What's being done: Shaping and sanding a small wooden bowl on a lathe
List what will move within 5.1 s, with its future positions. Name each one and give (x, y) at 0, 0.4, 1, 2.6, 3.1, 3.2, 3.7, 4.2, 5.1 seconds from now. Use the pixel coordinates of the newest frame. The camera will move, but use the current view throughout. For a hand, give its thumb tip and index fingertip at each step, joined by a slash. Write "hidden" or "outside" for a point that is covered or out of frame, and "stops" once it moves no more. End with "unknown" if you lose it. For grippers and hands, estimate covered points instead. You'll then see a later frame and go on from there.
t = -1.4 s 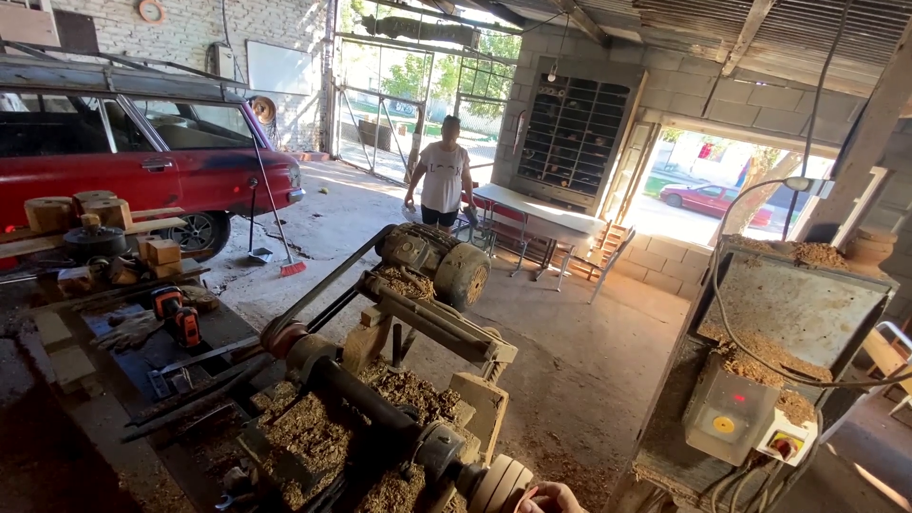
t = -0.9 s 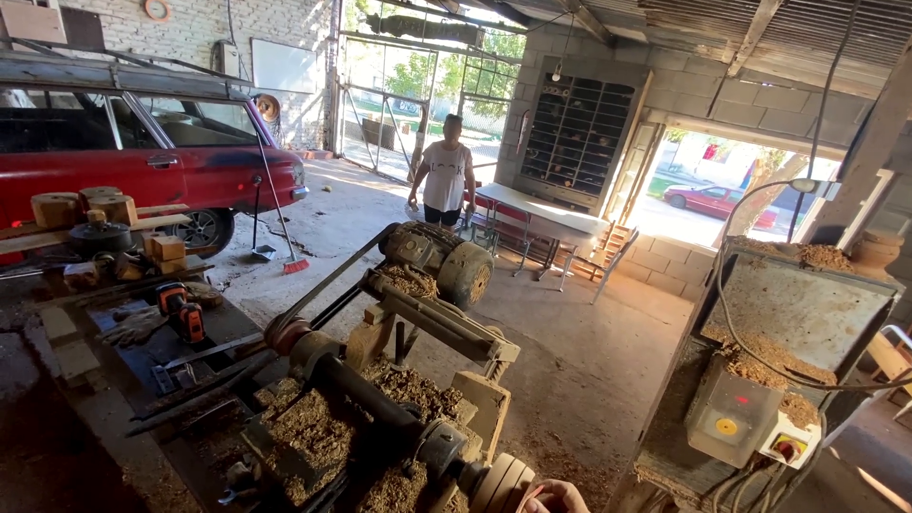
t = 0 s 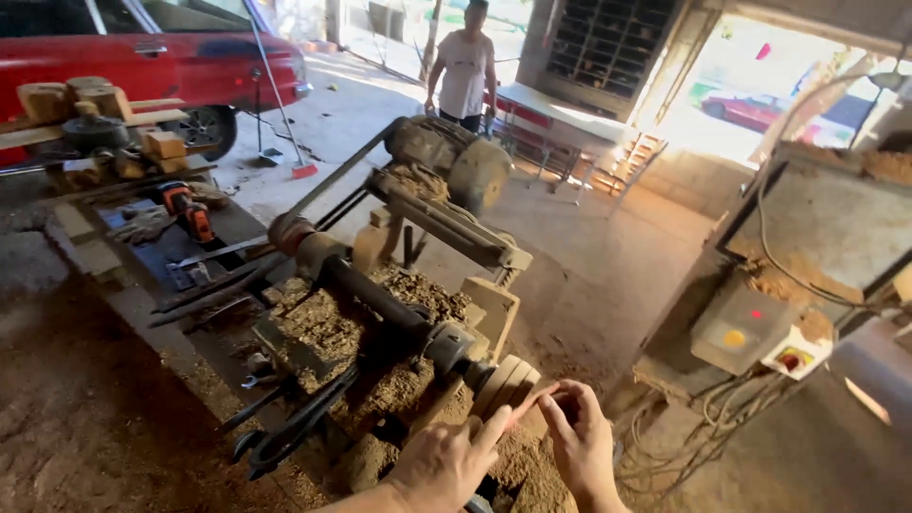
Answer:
red sandpaper strip: (524, 408) (516, 403) (511, 403) (495, 409) (501, 400) (506, 400) (516, 397) (505, 405) (504, 399)
left hand: (493, 450)/(505, 402) (491, 439)/(511, 399) (484, 439)/(501, 404) (485, 493)/(510, 382) (459, 427)/(513, 388) (459, 423)/(519, 388) (478, 436)/(512, 400) (477, 448)/(505, 406) (485, 443)/(497, 400)
right hand: (545, 400)/(551, 394) (531, 404)/(540, 384) (517, 405)/(524, 385) unknown

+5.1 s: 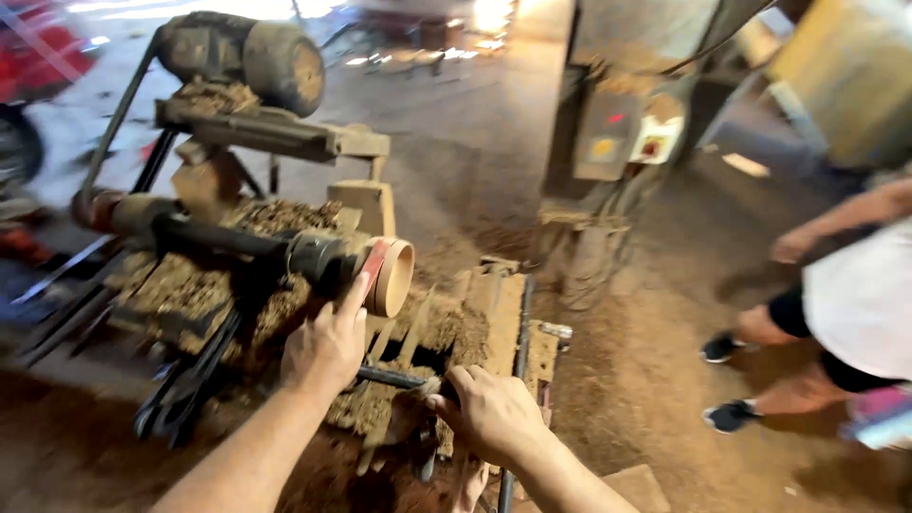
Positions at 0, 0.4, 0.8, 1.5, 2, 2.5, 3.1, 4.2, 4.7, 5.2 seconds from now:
red sandpaper strip: (369, 271) (379, 270) (376, 270) (386, 271) (382, 270) (374, 278) (351, 272) (323, 291) (333, 291) (322, 292)
left hand: (365, 314)/(363, 274) (371, 310)/(374, 277) (370, 303)/(368, 277) (389, 317)/(381, 278) (382, 312)/(378, 274) (371, 318)/(366, 279) (347, 324)/(357, 286) (294, 335)/(328, 313) (302, 334)/(351, 315) (309, 310)/(309, 340)
right hand: (429, 402)/(458, 394) (458, 393)/(466, 396) (446, 379)/(475, 390) (450, 396)/(458, 394) (436, 375)/(449, 359) (417, 418)/(440, 372) (370, 304)/(347, 270) (338, 284)/(311, 266) (342, 286)/(315, 268) (333, 295)/(334, 274)

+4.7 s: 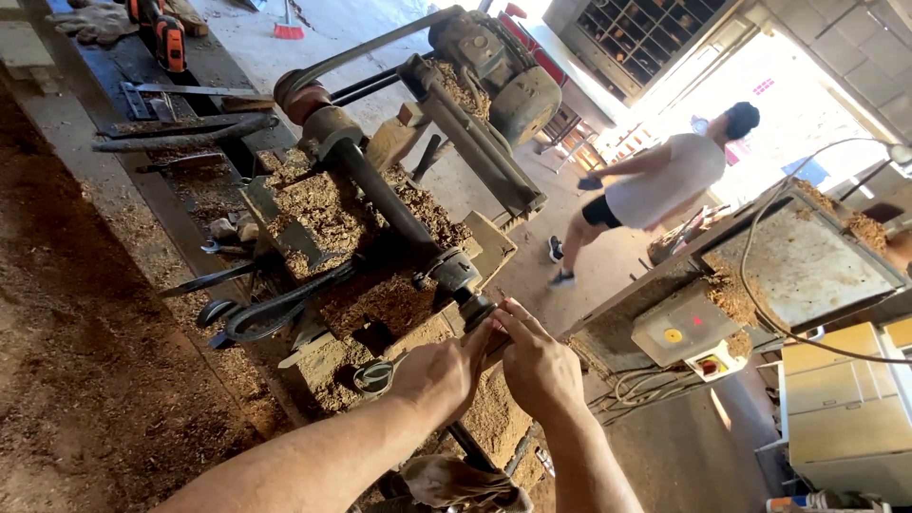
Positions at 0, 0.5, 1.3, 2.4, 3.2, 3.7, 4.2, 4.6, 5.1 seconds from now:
red sandpaper strip: (493, 339) (499, 341) (500, 355) hidden (520, 358) (517, 347) (516, 338) (501, 329) (499, 320)
left hand: (440, 354)/(475, 361) (484, 351)/(463, 374) (467, 373)/(490, 349) (459, 362)/(465, 361) (485, 385)/(511, 351) (477, 372)/(510, 341) (467, 368)/(507, 335) (479, 352)/(471, 373) (473, 359)/(467, 369)
right hand: (519, 349)/(496, 311) (506, 350)/(509, 329) (521, 349)/(531, 332) (494, 328)/(496, 308) (533, 359)/(552, 339) (534, 337)/(537, 334) (529, 325)/(532, 328) (516, 307)/(517, 310) (507, 307)/(514, 309)

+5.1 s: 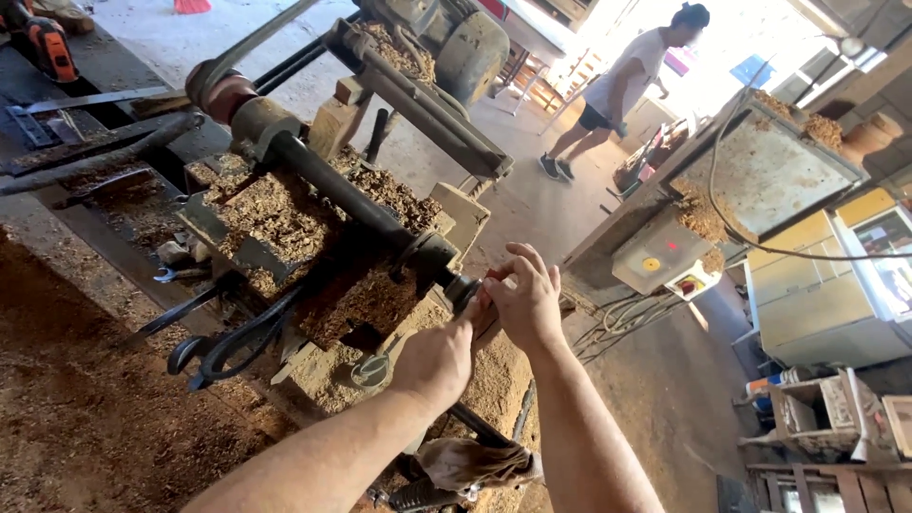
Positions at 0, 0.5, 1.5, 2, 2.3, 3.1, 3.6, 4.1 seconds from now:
red sandpaper strip: (483, 301) (515, 326) hidden hidden hidden (332, 374) stops
gray-green coiled sanding belt: (372, 369) (372, 369) (372, 369) (372, 369) (366, 381) (373, 386) (388, 379) (398, 454)
left hand: (464, 348)/(460, 357) (481, 374)/(512, 338) (351, 389)/(371, 357) (380, 392)/(384, 361) (364, 395)/(365, 376) (369, 392)/(373, 374) (384, 398)/(387, 369) (394, 468)/(409, 432)
right hand: (489, 286)/(497, 285) (528, 327)/(544, 318) (523, 429)/(524, 447) (522, 428)/(524, 440) (521, 426)/(522, 437) (519, 424)/(518, 433) (519, 423)/(517, 429) (532, 437)/(541, 415)

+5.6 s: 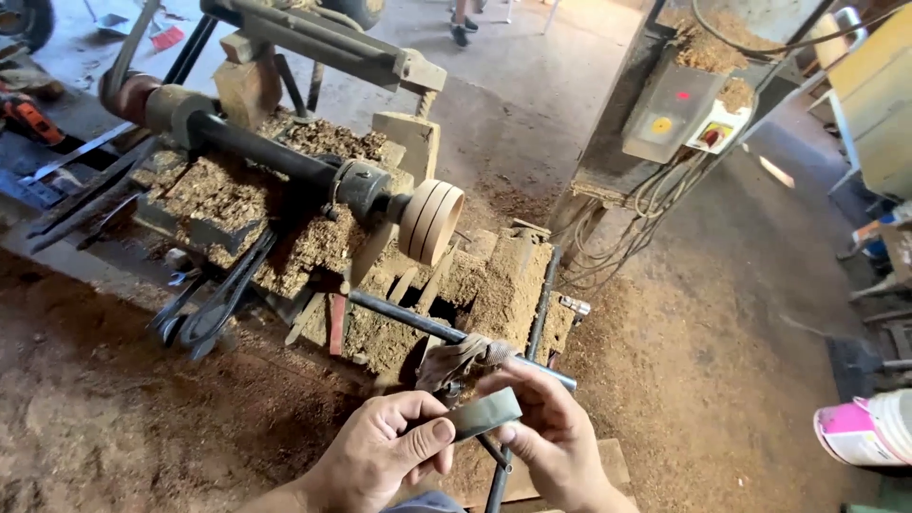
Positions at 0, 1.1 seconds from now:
gray-green coiled sanding belt: (482, 415) (415, 215)
left hand: (452, 424)/(449, 445) (401, 247)/(397, 265)
right hand: (499, 436)/(495, 379) (407, 215)/(436, 198)

